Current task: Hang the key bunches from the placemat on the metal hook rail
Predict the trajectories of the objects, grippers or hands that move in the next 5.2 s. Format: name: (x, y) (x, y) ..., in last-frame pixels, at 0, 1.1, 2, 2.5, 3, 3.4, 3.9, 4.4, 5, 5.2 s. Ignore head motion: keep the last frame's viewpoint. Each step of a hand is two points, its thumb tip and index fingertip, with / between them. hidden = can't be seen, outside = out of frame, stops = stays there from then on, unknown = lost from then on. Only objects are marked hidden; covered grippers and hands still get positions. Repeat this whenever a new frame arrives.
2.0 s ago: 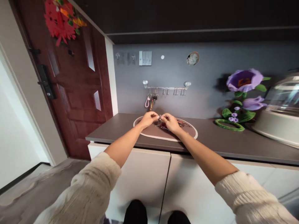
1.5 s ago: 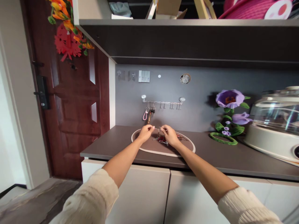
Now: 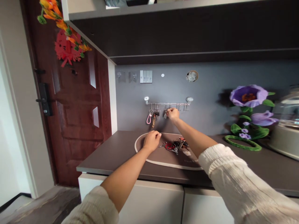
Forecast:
small silver key bunch: hidden hidden hidden hidden hidden (168, 144) (170, 144) (173, 142) (177, 132) (176, 123)
left hand: (160, 134)/(160, 138) (161, 135)/(161, 138) (162, 140)/(165, 138) (163, 142)/(165, 142) (164, 138)/(166, 140) (167, 138)/(168, 138) (168, 138)/(169, 138) (167, 137)/(168, 138) stops
right hand: (168, 110)/(166, 111) (170, 116)/(168, 118) (174, 142)/(171, 142) (173, 141)/(170, 141) (173, 142)/(170, 141) (170, 142)/(167, 141) (171, 140)/(170, 141) (173, 137)/(173, 138) (178, 128)/(177, 129) (177, 121)/(176, 122)

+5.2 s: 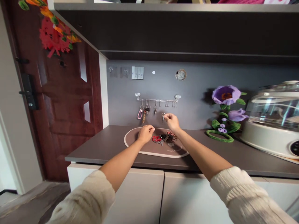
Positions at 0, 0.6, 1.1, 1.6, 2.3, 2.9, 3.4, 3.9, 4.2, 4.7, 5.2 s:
small silver key bunch: (163, 118) (160, 110) stops
left hand: (154, 129)/(155, 130) (153, 128)/(154, 130) (153, 128)/(154, 130) (153, 128)/(154, 130) (154, 130)/(154, 132) (157, 136)/(157, 138) (156, 139)/(156, 140) (156, 133)/(156, 135) stops
right hand: (164, 116)/(164, 117) (163, 109)/(161, 108) (161, 109)/(160, 108) (160, 110)/(159, 110) (162, 127)/(160, 126) (163, 135)/(161, 135) (164, 134)/(161, 134) (163, 134)/(160, 133) (160, 135)/(157, 134) (158, 137)/(158, 138) (161, 131)/(161, 133)

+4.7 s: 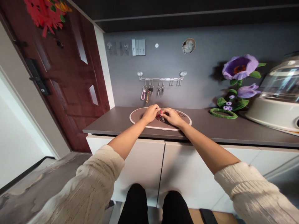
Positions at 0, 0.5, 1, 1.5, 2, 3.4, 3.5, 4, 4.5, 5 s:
key bunch with red clip: (160, 115) (163, 115) (166, 112) (168, 105) (167, 95) (172, 88) (173, 88) (173, 90) (172, 88) (173, 91)
right hand: (161, 114)/(161, 116) (164, 109)/(164, 111) (167, 105)/(168, 107) (168, 97)/(169, 99) (167, 89)/(168, 91) (172, 83)/(173, 82) (173, 82)/(174, 83) (173, 86)/(172, 86) (173, 84)/(171, 85) (174, 86)/(173, 84)

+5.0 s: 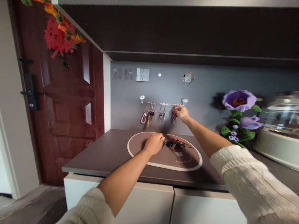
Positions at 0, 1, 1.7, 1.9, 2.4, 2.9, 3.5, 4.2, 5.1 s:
left hand: (163, 138)/(163, 141) (163, 138)/(163, 141) (161, 137)/(162, 139) (161, 138)/(161, 140) (161, 141)/(161, 141) (167, 139)/(166, 137) (162, 142)/(164, 142) (165, 137)/(166, 135) (168, 135)/(168, 132)
right hand: (175, 112)/(174, 109) (175, 112)/(173, 110) (174, 119)/(173, 117) (174, 122)/(172, 120) (175, 136)/(175, 135) (183, 137)/(181, 135) (180, 140)/(177, 139) (177, 140)/(174, 138) (172, 140)/(171, 141)

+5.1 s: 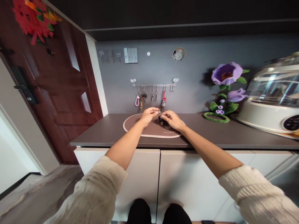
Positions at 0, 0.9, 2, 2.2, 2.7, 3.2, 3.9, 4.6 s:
dark key bunch with gray tag: (160, 118) (164, 119) (172, 100) (172, 96) (169, 96) (168, 97) (166, 99) (166, 99)
left hand: (158, 112)/(159, 110) (161, 118)/(163, 117) (159, 114)/(159, 116) stops
right hand: (162, 116)/(162, 117) (167, 112)/(166, 115) (175, 93)/(174, 95) (175, 91)/(174, 92) (171, 89)/(170, 90) (171, 91)/(168, 93) (171, 94)/(169, 96) (172, 108)/(171, 107)

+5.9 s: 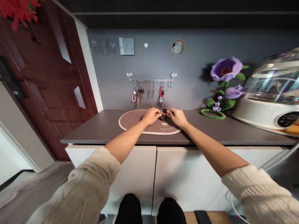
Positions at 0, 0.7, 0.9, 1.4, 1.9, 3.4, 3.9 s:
black key fob with brown strap: (164, 113) (163, 114) (162, 115) (162, 117) (163, 118) (170, 95) hidden
left hand: (161, 114)/(161, 115) (157, 110)/(159, 111) (156, 109)/(158, 111) (159, 109)/(160, 111) (160, 110)/(161, 112) (157, 108)/(158, 112) (157, 108)/(157, 113)
right hand: (168, 111)/(165, 112) (169, 109)/(166, 108) (167, 111)/(164, 110) (163, 113)/(162, 111) (164, 111)/(164, 113) (171, 86)/(171, 89) unknown

